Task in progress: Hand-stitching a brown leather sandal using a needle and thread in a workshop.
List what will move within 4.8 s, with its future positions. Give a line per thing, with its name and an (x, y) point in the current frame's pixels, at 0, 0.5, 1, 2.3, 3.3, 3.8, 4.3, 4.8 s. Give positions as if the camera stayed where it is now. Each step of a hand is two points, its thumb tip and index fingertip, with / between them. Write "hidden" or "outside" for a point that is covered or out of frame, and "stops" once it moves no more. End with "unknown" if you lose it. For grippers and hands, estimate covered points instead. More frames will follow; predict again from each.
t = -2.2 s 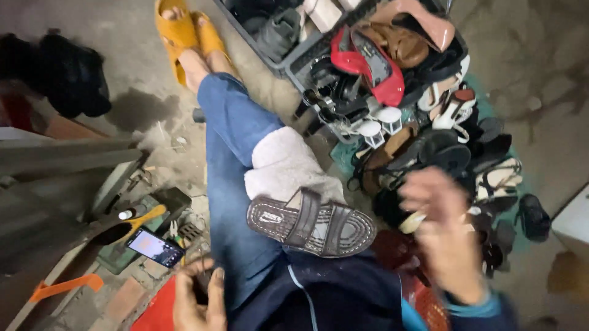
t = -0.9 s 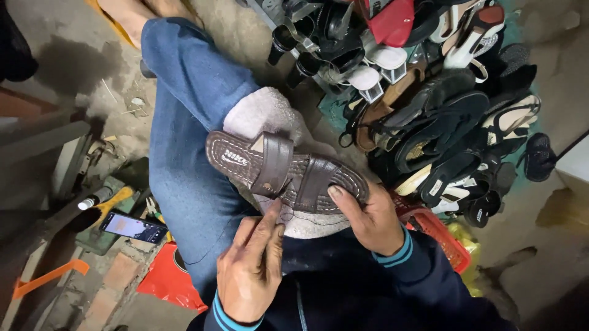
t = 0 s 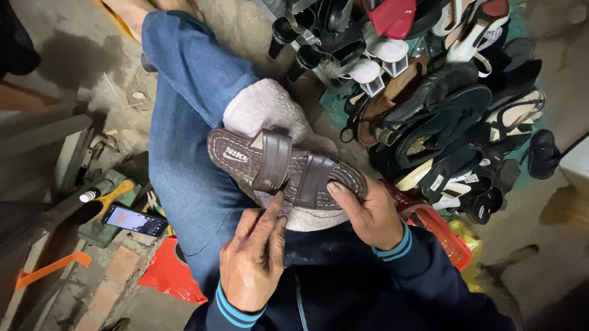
brown leather sandal: (286, 171) (281, 183) (284, 184) (247, 219) (238, 228) (238, 231) (235, 235) (228, 243)
stitching awl needle: (283, 190) (276, 201) (280, 200) hidden hidden hidden hidden hidden
left hand: (280, 223)/(279, 196) (272, 235)/(273, 207) (275, 234)/(276, 206) (243, 245)/(253, 239) (226, 251)/(233, 250) (226, 247)/(234, 233) (231, 245)/(232, 251) (191, 252)/(187, 266)
right hand: (332, 186)/(328, 189) (323, 205)/(320, 200) (327, 201)/(326, 200) (284, 242)/(272, 215) (268, 233)/(272, 233) (269, 227)/(256, 219) (265, 238)/(240, 213) (260, 237)/(240, 219)

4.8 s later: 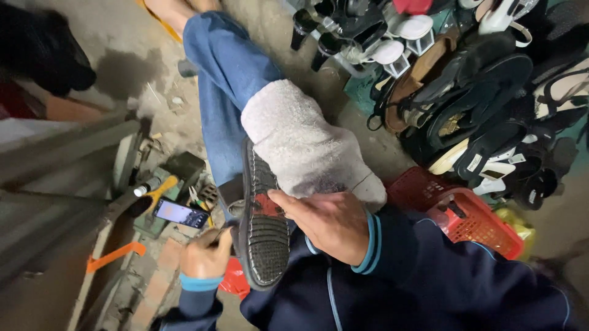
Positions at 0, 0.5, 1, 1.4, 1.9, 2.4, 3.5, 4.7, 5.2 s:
brown leather sandal: (263, 216) (279, 203) (314, 164) (312, 161) (311, 161) (308, 162) (312, 175) (305, 180) (319, 164)
stitching awl needle: hidden (262, 247) (262, 208) (296, 199) (314, 193) (309, 187) (135, 308) (337, 231) (320, 217)
left hand: (230, 235)/(227, 249) (276, 241)/(270, 246) (277, 207)/(279, 226) (302, 205)/(304, 192) (301, 186)/(302, 172) (300, 179)/(302, 173) (146, 302)/(142, 309) (326, 224)/(323, 202) (335, 212)/(334, 184)
right hand: (292, 212)/(273, 193) (354, 255)/(349, 272) (352, 176)/(356, 175) (347, 171)/(368, 187) (342, 167)/(357, 182) (342, 172)/(357, 189) (346, 196)/(359, 191) (368, 227)/(349, 177) (385, 184)/(408, 197)

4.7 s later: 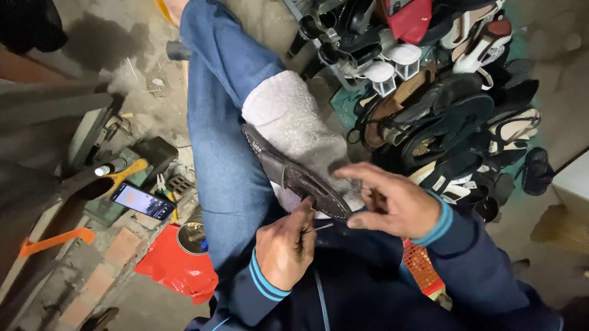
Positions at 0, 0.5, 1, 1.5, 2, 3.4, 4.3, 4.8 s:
brown leather sandal: (294, 175) (310, 161) (308, 157) (302, 155) (301, 156) (290, 179) (283, 188) (279, 193)
stitching awl needle: (319, 228) (306, 212) (291, 195) (310, 176) (313, 174) (287, 192) (283, 202) (281, 207)
left hand: (309, 221)/(310, 199) (318, 210)/(321, 182) (295, 227)/(291, 196) (308, 200)/(311, 175) (310, 200)/(311, 175) (290, 204)/(299, 195) (280, 208)/(278, 211) (283, 214)/(276, 212)
right hand: (354, 225)/(339, 176) (371, 187)/(388, 203) (347, 175)/(355, 188) (347, 174)/(357, 189) (347, 174)/(359, 188) (324, 220)/(320, 190) (330, 216)/(326, 213) (310, 197)/(302, 184)

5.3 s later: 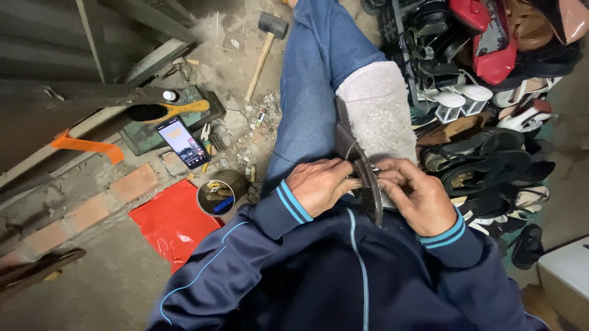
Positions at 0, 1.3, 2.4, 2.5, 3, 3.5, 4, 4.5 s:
brown leather sandal: (359, 170) (360, 166) (379, 146) (378, 147) (383, 145) (388, 148) (383, 148) (383, 148)
stitching awl needle: (355, 175) hidden (344, 170) (354, 172) (378, 190) (406, 210) hidden hidden
left hand: (360, 184)/(344, 181) (364, 186)/(335, 188) (358, 166)/(355, 172) (369, 169)/(366, 171) (397, 158)/(392, 156) (409, 193)/(395, 207) (364, 186)/(368, 173) (374, 168)/(378, 153)
right hand: (379, 181)/(377, 165) (372, 195)/(377, 174) (419, 164)/(415, 181) (419, 164)/(413, 180) (418, 163)/(417, 181) (424, 161)/(424, 194) (417, 164)/(415, 193) (416, 168)/(422, 192)

